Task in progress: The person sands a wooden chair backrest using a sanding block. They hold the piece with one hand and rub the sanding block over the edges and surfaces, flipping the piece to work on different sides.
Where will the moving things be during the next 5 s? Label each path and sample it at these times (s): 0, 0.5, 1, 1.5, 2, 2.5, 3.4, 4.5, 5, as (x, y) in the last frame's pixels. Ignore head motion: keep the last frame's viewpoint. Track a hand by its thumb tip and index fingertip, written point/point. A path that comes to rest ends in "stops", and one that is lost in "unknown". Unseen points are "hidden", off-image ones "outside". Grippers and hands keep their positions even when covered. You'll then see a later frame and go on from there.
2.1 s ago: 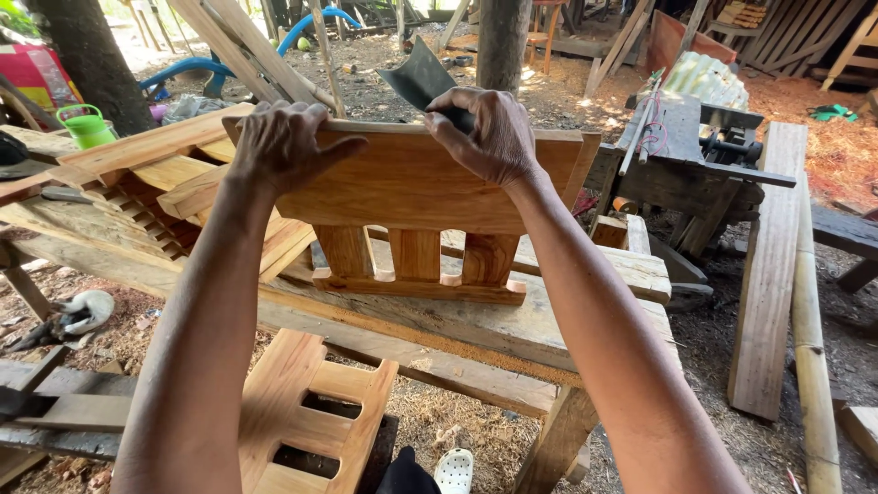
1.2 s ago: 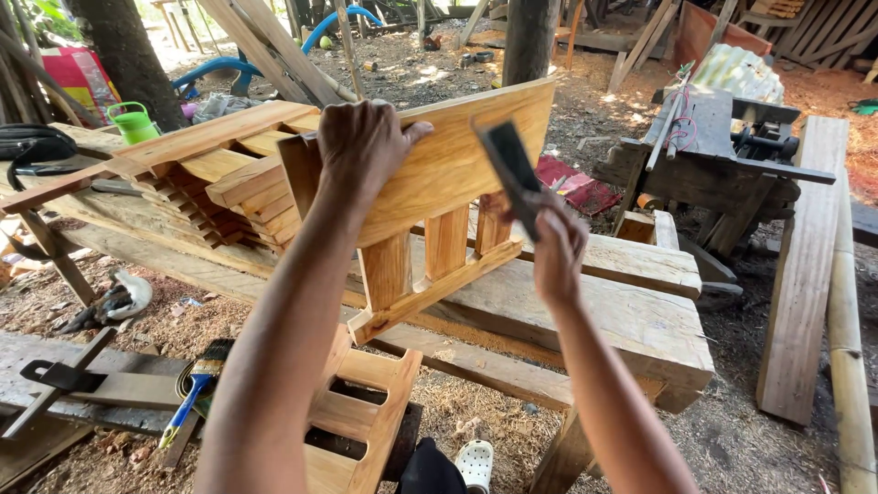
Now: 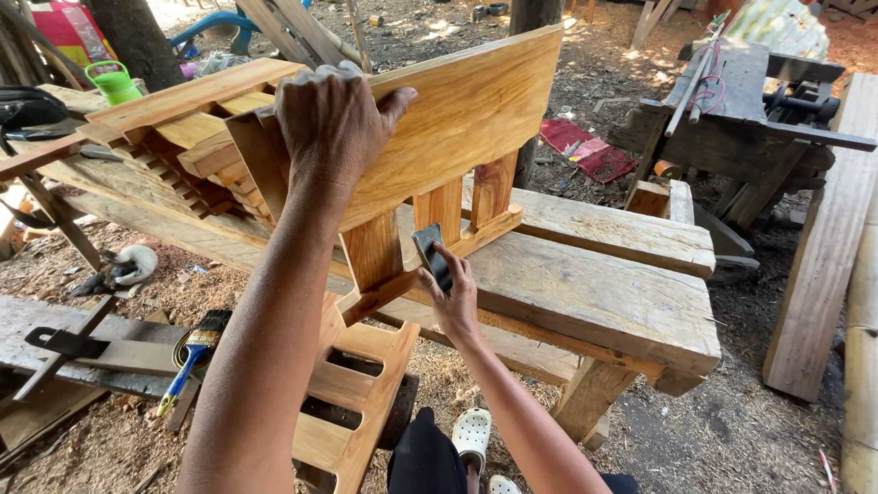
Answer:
dark folded sandpaper: (435, 258) (444, 282) (427, 256) (417, 259) (428, 290) (429, 297) (426, 262) (415, 264) (421, 282)
left hand: (415, 93)/(348, 113) (415, 94)/(347, 112) (416, 94)/(351, 121) (416, 97)/(350, 119) (417, 94)/(349, 112) (427, 96)/(354, 103) (428, 99)/(358, 111) (425, 92)/(352, 94) (430, 97)/(360, 107)
right hand: (419, 273)/(435, 245) (444, 281)/(441, 256) (418, 280)/(409, 254) (416, 274)/(406, 249) (414, 271)/(407, 261) (410, 268)/(402, 261) (424, 281)/(410, 259) (403, 259)/(392, 264) (407, 275)/(394, 265)

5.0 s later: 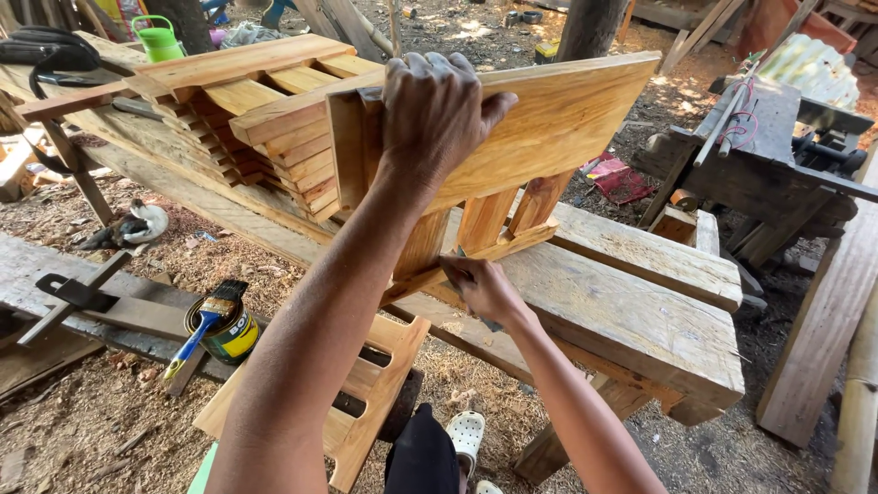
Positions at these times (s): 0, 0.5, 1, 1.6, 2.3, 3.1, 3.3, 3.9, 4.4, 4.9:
dark folded sandpaper: (462, 281) (471, 291) (459, 262) (470, 268) (459, 259) (450, 255) (457, 277) (452, 277) (452, 256) (447, 260)
left hand: (515, 97)/(441, 98) (523, 102)/(452, 115) (519, 104)/(443, 92) (519, 97)/(446, 103) (516, 97)/(443, 91) (519, 95)/(447, 67) (519, 98)/(447, 102) (518, 98)/(447, 107) (521, 103)/(446, 100) (521, 102)/(447, 95)
right hand: (449, 272)/(436, 260) (460, 273)/(448, 252) (459, 270)/(450, 263) (460, 278)/(453, 262) (461, 276)/(461, 238) (445, 242)/(449, 255) (446, 261)/(438, 257) (441, 252)/(438, 262) (454, 257)/(448, 244) (458, 268)/(445, 260)

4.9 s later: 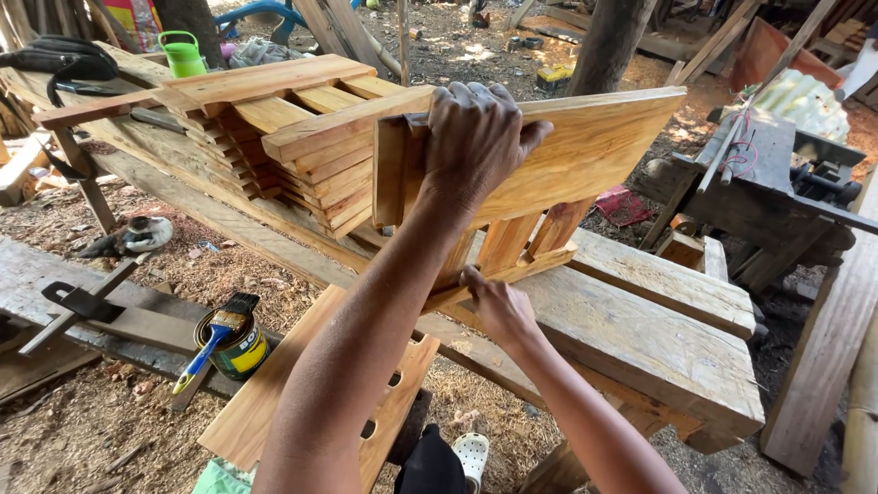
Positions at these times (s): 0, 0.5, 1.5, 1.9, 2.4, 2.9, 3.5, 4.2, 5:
wooden chair backrest with three slats: (527, 191) (532, 184) (540, 186) (544, 182) (538, 181) (538, 182) (537, 182) (535, 184) (529, 189)
dark folded sandpaper: (465, 279) (471, 281) (532, 300) (545, 257) (541, 269) (540, 277) (538, 265) (538, 263) (529, 258)
right hand: (476, 287)/(464, 278) (475, 288)/(467, 273) (533, 315)/(525, 285) (541, 261)/(536, 246) (537, 260)/(531, 254) (538, 263)/(530, 257) (534, 250)/(527, 266) (531, 258)/(524, 264) (526, 255)/(528, 256)

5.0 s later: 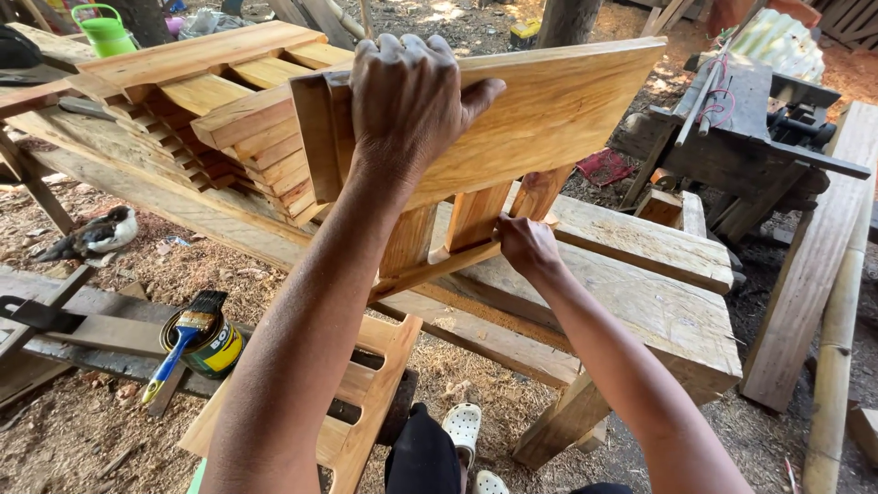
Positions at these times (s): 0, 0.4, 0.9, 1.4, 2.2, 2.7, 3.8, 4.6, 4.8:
wooden chair backrest with three slats: (483, 158) (482, 155) (485, 152) (485, 154) (490, 156) (486, 154) (493, 143) (492, 143) (484, 147)
left hand: (503, 89)/(419, 83) (505, 90)/(421, 83) (506, 91)/(424, 82) (506, 90)/(424, 82) (505, 100)/(424, 86) (506, 93)/(421, 83) (496, 78)/(416, 85) (497, 77)/(416, 80) (487, 79)/(411, 85)
right hand: (496, 228)/(499, 228) (508, 229)/(496, 224) (522, 261)/(504, 230) (498, 222)/(497, 231) (504, 229)/(505, 235) (501, 218)/(503, 237) (513, 237)/(502, 227) (509, 224)/(508, 231) (520, 256)/(505, 234)

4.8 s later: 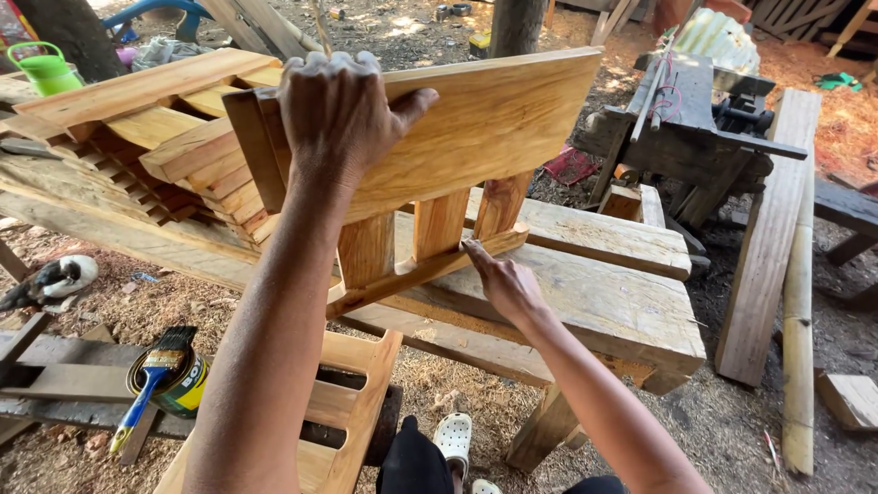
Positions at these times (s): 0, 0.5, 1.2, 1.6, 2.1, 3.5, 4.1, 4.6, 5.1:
wooden chair backrest with three slats: (432, 162) (416, 166) (434, 166) (445, 174) (445, 168) (460, 171) (466, 174) (470, 177) (457, 178)
dark folded sandpaper: (468, 244) (475, 238) (472, 240) (482, 262) (476, 251) (546, 311) (576, 293) (558, 274) (552, 273)
left hand: (427, 98)/(354, 108) (425, 92)/(351, 101) (431, 104)/(352, 108) (435, 116)/(356, 103) (437, 114)/(356, 109) (419, 94)/(355, 101) (535, 81)/(471, 111) (533, 92)/(470, 120) (534, 82)/(472, 115)
right hand: (484, 263)/(468, 243) (466, 226)/(454, 216) (471, 239)/(472, 251) (476, 252)/(471, 256) (477, 240)/(478, 254) (555, 336)/(542, 297) (574, 285)/(580, 260) (563, 258)/(555, 257) (562, 249)/(554, 248)

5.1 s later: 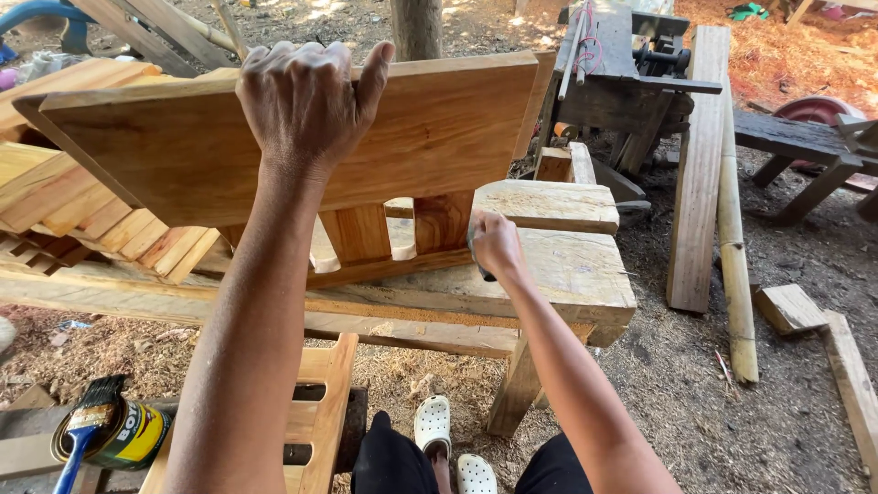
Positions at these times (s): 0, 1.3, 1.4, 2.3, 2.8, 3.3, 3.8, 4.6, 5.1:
wooden chair backrest with three slats: (329, 172) (328, 171) (325, 174) (323, 174) (319, 176) (319, 177) stops
left hand: (380, 56)/(332, 101) (383, 48)/(332, 103) (382, 47)/(330, 103) (376, 46)/(327, 100) (371, 43)/(327, 96) (374, 44)/(329, 96) (368, 48)/(316, 49) (363, 48)/(323, 97) (358, 49)/(323, 104)
right hand: (480, 221)/(475, 221) (474, 230)/(473, 226) (478, 224)/(479, 212) (482, 222)/(482, 214) (482, 228)/(483, 218) (482, 237)/(479, 226) (471, 245)/(471, 231) (474, 230)/(475, 220) (465, 230)/(465, 223)

